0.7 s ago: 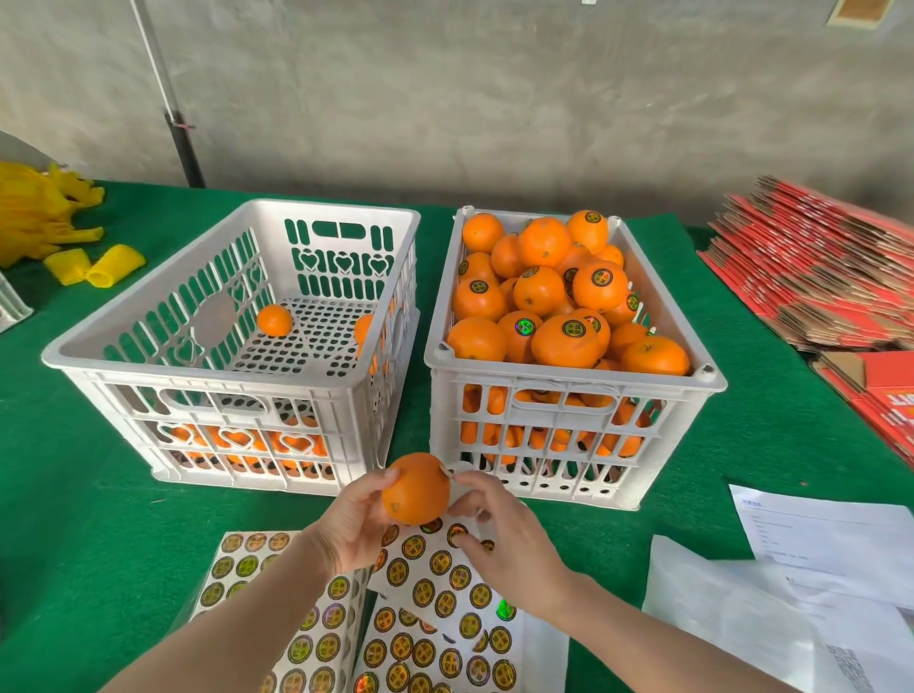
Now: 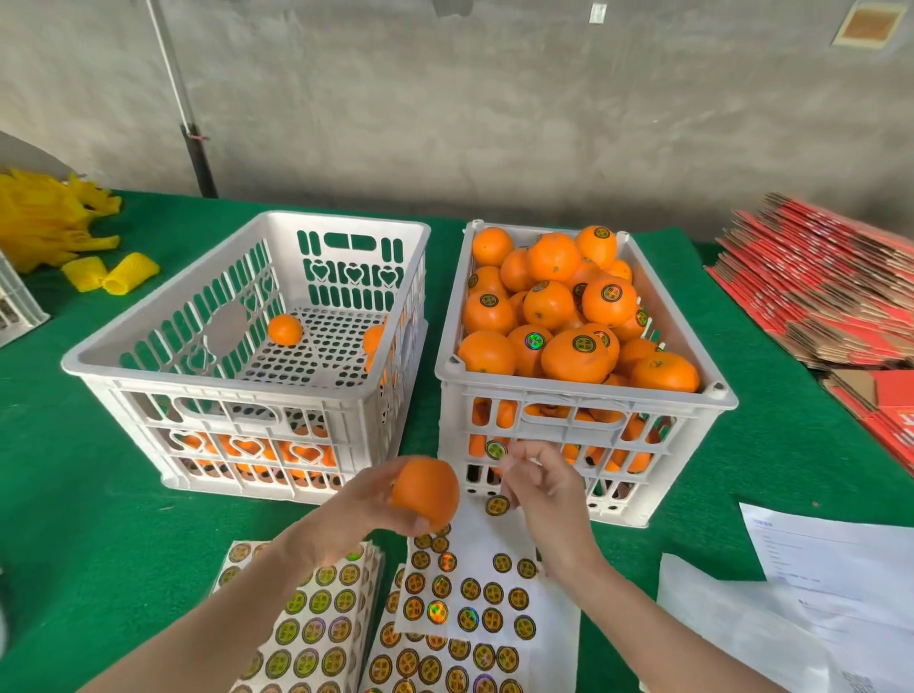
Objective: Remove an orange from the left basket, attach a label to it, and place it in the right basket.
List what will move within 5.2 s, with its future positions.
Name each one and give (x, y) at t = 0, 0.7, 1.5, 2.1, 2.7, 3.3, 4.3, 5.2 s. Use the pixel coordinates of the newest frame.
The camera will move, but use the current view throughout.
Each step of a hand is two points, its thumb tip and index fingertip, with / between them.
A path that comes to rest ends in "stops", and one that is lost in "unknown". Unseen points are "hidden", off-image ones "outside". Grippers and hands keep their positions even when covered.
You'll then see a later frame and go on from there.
orange: (424, 493) (432, 405) (585, 308) (644, 329) (630, 333) stops
orange: hidden hidden hidden hidden hidden (291, 298) (428, 311) (438, 322)
round sticker label: (496, 449) (452, 418) (600, 313) (655, 317) (628, 326) stops
left hand: (432, 533)/(442, 464) (439, 395)/(452, 368) (556, 269)/(560, 281) (303, 251)/(321, 260) (303, 428)/(327, 418) (294, 327)/(313, 275) (425, 350)/(447, 269) (435, 294)/(452, 273)
right hand: (499, 460)/(498, 458) (451, 414)/(456, 423) (550, 332)/(601, 264) (621, 329)/(650, 296) (320, 346)/(302, 304) (335, 317)/(325, 290) (430, 340)/(511, 247) (454, 324)/(471, 288)

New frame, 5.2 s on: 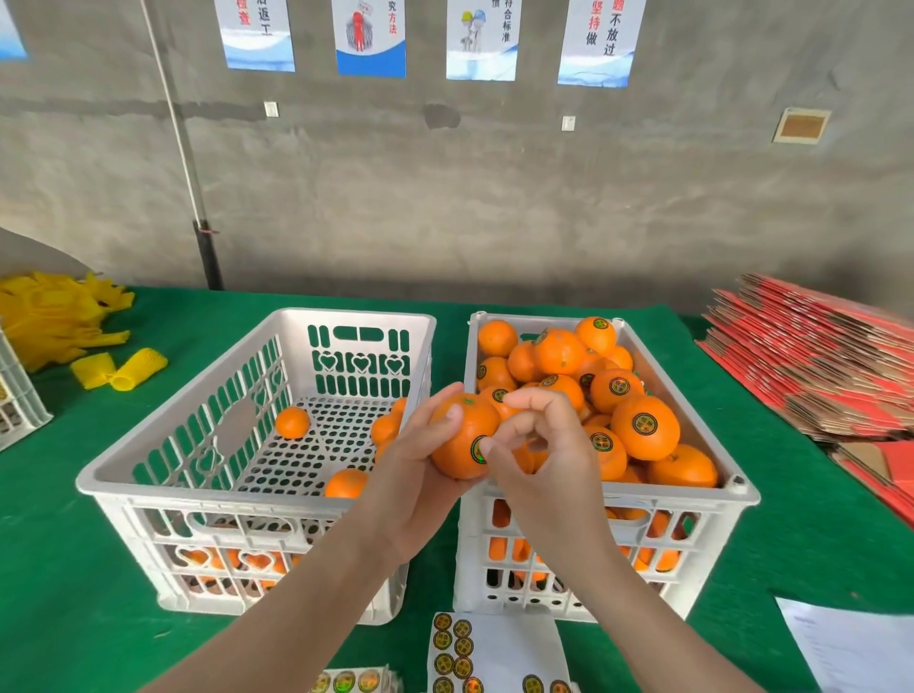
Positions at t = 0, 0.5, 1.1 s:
orange: (464, 436) (462, 470) (523, 399)
round sticker label: (481, 450) (479, 476) (526, 384)
left hand: (464, 411)/(474, 384) (466, 442)/(484, 432) (431, 447)/(465, 451)
right hand: (481, 439)/(500, 409) (437, 514)/(470, 435) (503, 410)/(538, 368)

